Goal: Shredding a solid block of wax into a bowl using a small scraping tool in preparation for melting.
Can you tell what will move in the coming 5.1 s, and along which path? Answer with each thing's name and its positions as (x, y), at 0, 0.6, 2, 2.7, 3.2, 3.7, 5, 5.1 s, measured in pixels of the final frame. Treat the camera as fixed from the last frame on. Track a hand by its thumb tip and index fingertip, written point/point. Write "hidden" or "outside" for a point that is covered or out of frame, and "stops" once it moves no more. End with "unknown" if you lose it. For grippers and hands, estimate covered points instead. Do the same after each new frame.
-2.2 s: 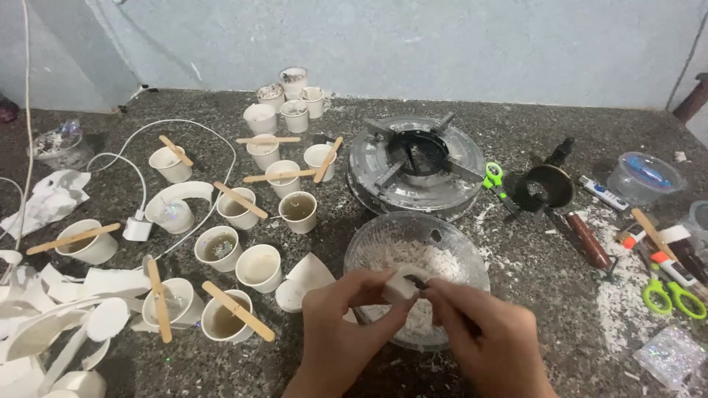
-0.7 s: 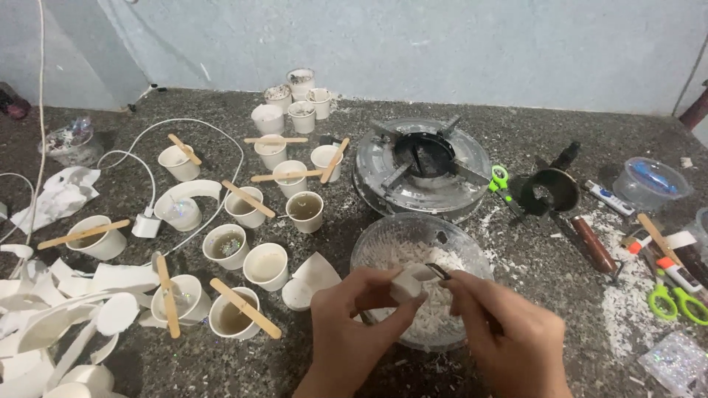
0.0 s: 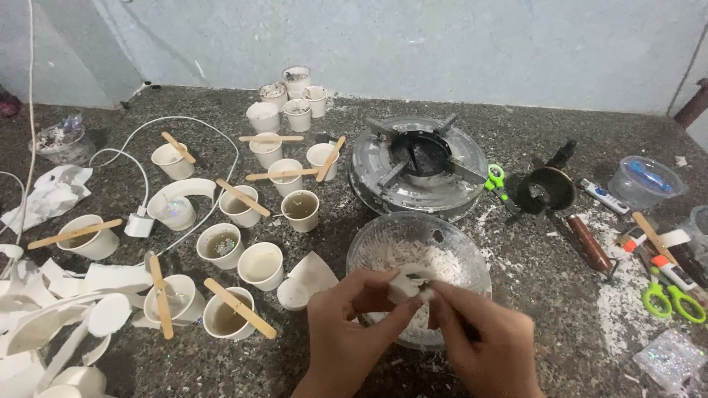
small dark metal scraping tool: (423, 282) (418, 292) (421, 294) (422, 290) (423, 288) (424, 291) stops
left hand: (420, 299)/(402, 289) (407, 292)/(394, 272) (414, 304)/(402, 280) (416, 305)/(407, 279) (411, 301)/(405, 281) stops
right hand: (433, 300)/(430, 287) (426, 310)/(428, 293) (431, 306)/(434, 302) stops

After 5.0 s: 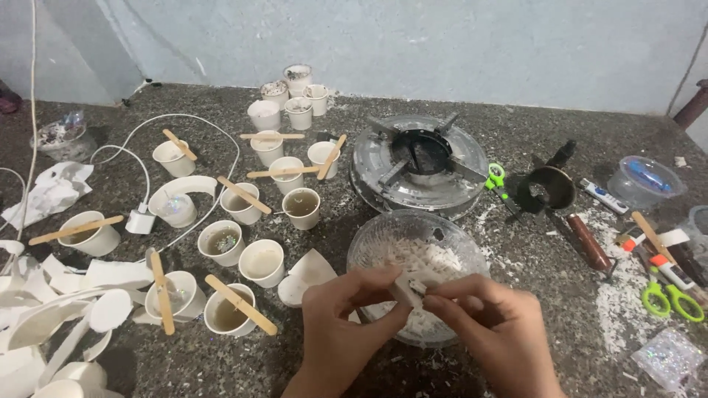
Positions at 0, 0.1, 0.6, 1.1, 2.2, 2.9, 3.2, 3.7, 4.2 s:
small white wax block: (408, 287) (407, 287) (406, 288) (404, 272) (415, 283) stops
small dark metal scraping tool: (421, 294) (421, 293) (422, 298) (421, 274) (427, 282) (440, 273) (425, 283) stops
left hand: (407, 299)/(399, 277) (410, 302)/(401, 276) (407, 299)/(398, 278) (397, 288)/(394, 266) (425, 307)/(407, 272) (429, 312)/(409, 271) (426, 308)/(404, 274) stops
right hand: (427, 306)/(431, 304) (429, 304)/(433, 300) (427, 309)/(429, 309) (437, 293)/(431, 290) (439, 293)/(432, 283) (454, 283)/(447, 284) (435, 294)/(431, 287) stops

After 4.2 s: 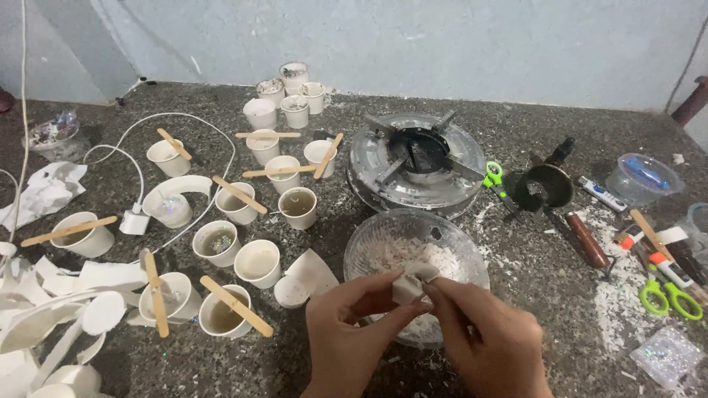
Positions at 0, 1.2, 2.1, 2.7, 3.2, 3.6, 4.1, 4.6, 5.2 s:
left hand: (423, 306)/(404, 276) (410, 295)/(400, 272) (406, 299)/(397, 273) (407, 300)/(395, 271) (409, 301)/(396, 272) (408, 300)/(396, 273) (410, 302)/(395, 271) (411, 303)/(397, 275) (405, 299)/(392, 269)

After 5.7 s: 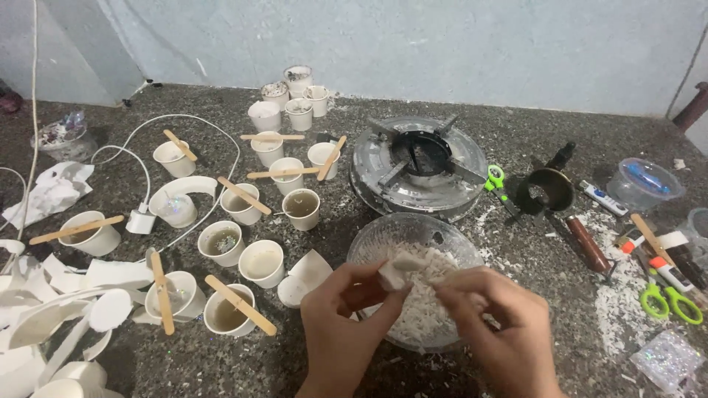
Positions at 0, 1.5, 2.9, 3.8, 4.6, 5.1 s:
small white wax block: (400, 272) (416, 282) (416, 281) (400, 270) (411, 274) (405, 281)
small dark metal scraping tool: (433, 284) (429, 285) (440, 275) (455, 262) (435, 281) (436, 281)
left hand: (409, 293)/(393, 270) (419, 302)/(413, 275) (420, 301)/(412, 273) (402, 286)/(396, 255) (415, 297)/(415, 252) (410, 293)/(408, 266)
right hand: (444, 296)/(434, 296) (433, 291)/(437, 293) (449, 282)/(453, 279) (464, 278)/(454, 271) (436, 294)/(435, 281) (438, 291)/(440, 277)

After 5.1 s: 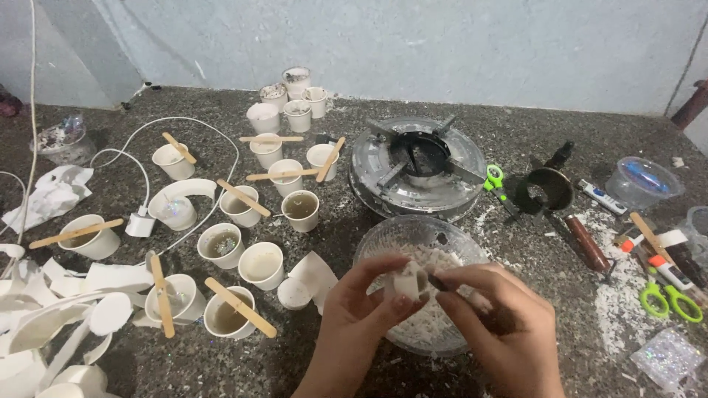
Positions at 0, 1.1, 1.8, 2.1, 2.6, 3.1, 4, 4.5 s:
small white wax block: (405, 283) (411, 297) (399, 286) (398, 286) (404, 288) (399, 287) (412, 288) (408, 285)
small dark metal scraping tool: (436, 283) (428, 296) (415, 308) (413, 306) (423, 297) (414, 308) (428, 282) (418, 302)
left hand: (410, 295)/(408, 268) (422, 311)/(421, 275) (409, 300)/(406, 265) (409, 302)/(405, 266) (413, 305)/(409, 269) (407, 302)/(403, 266) (425, 308)/(427, 266) (411, 296)/(423, 262)
right hand: (438, 293)/(440, 279) (436, 309)/(436, 304) (425, 319)/(425, 316) (423, 318)/(423, 315) (429, 310)/(428, 304) (422, 317)/(423, 316) (436, 296)/(435, 290) (427, 316)/(426, 307)

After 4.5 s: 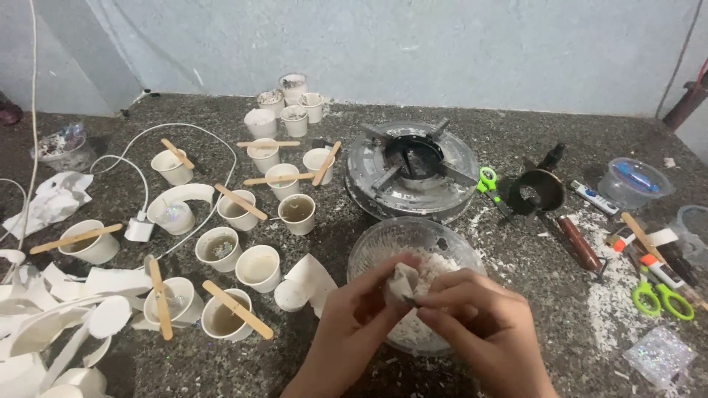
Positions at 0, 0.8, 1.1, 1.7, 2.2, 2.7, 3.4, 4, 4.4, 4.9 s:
left hand: (404, 295)/(416, 261) (413, 305)/(419, 266) (405, 294)/(413, 256) (415, 302)/(423, 264) (418, 306)/(418, 258) (414, 305)/(414, 260) (411, 304)/(409, 254) (412, 304)/(410, 253) (417, 312)/(422, 266) (407, 301)/(409, 257)

